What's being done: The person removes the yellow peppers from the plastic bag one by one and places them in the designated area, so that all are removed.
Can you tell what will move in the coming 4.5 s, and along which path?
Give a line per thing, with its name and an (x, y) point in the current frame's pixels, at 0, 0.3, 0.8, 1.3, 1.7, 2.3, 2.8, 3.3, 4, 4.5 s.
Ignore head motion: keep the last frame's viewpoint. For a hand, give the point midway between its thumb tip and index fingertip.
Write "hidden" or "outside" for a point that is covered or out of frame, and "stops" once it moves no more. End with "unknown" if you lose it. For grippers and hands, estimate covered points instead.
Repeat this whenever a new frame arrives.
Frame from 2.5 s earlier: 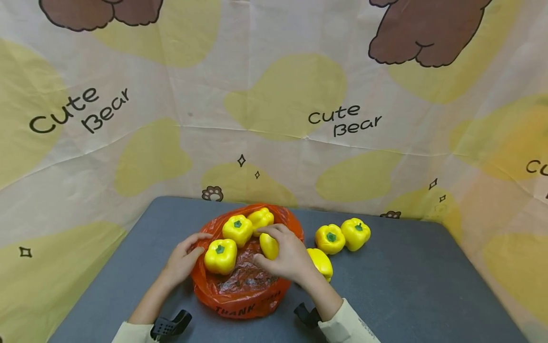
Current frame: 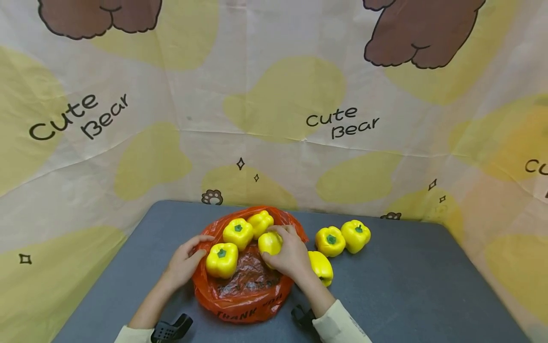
yellow bell pepper: (271, 248) (273, 248) (276, 249) (289, 247) (310, 246) (343, 251) (348, 259) (347, 264) stops
right hand: (262, 242) (263, 242) (266, 243) (281, 241) (303, 240) (336, 246) (342, 254) (344, 263) stops

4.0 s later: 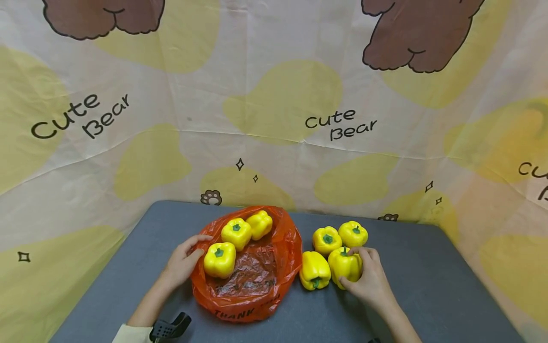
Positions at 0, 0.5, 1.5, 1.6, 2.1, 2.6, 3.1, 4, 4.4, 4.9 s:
yellow bell pepper: (219, 260) (219, 260) (219, 260) (219, 260) (219, 260) (219, 260) (219, 260) (221, 259) (222, 258) (229, 254)
right hand: (343, 268) (342, 266) (323, 247) (317, 245) (284, 241) (246, 246) (225, 255) (218, 259) (219, 258) (228, 252)

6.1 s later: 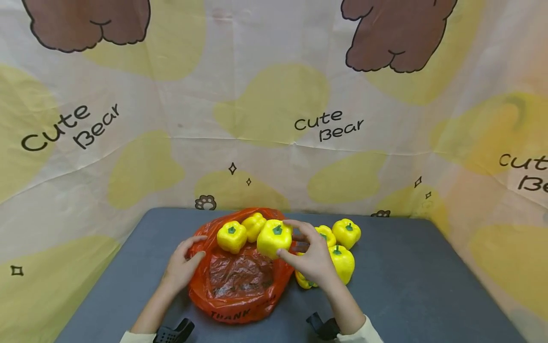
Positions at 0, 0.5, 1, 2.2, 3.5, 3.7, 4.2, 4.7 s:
yellow bell pepper: (274, 239) (304, 229) (338, 231) (367, 252) stops
right hand: (277, 238) (309, 229) (344, 230) (371, 250) (358, 233) (349, 230) (314, 223) (270, 215)

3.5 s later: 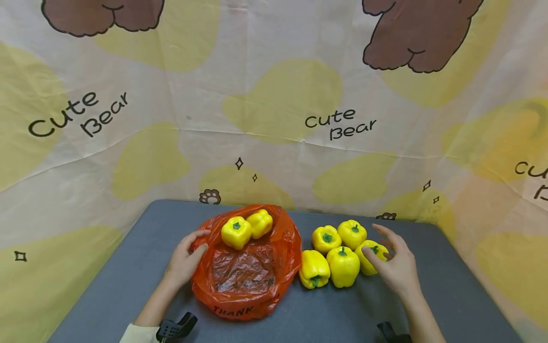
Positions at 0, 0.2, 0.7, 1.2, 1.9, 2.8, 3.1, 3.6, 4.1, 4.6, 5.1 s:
yellow bell pepper: (236, 232) (236, 232) (236, 232) (236, 232) (236, 232) (237, 232) (236, 232) (235, 231) (236, 231) (241, 229) (252, 232)
right hand: (366, 236) (357, 232) (322, 223) (278, 213) (242, 219) (232, 228) (232, 228) (233, 230) (233, 229) (239, 227) (253, 233)

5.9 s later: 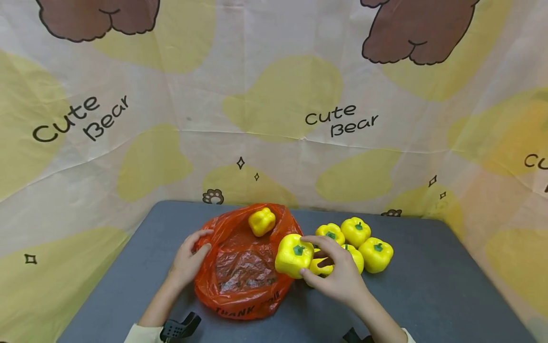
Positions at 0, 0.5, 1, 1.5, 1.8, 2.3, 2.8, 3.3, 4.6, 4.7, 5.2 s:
yellow bell pepper: (294, 256) (307, 278) (308, 291) stops
right hand: (297, 257) (310, 276) (308, 290) (306, 293) (306, 293) (308, 292) (312, 277) (297, 244) (259, 220) stops

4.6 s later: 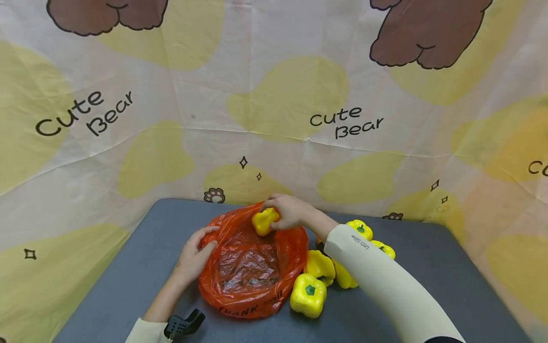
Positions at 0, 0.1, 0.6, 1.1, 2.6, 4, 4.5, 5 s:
yellow bell pepper: (265, 221) (266, 221) (265, 222) (265, 222) (281, 217) (346, 260) (356, 277) (352, 297)
right hand: (262, 220) (261, 219) (260, 221) (259, 222) (278, 216) (352, 262) (365, 277) (362, 293)

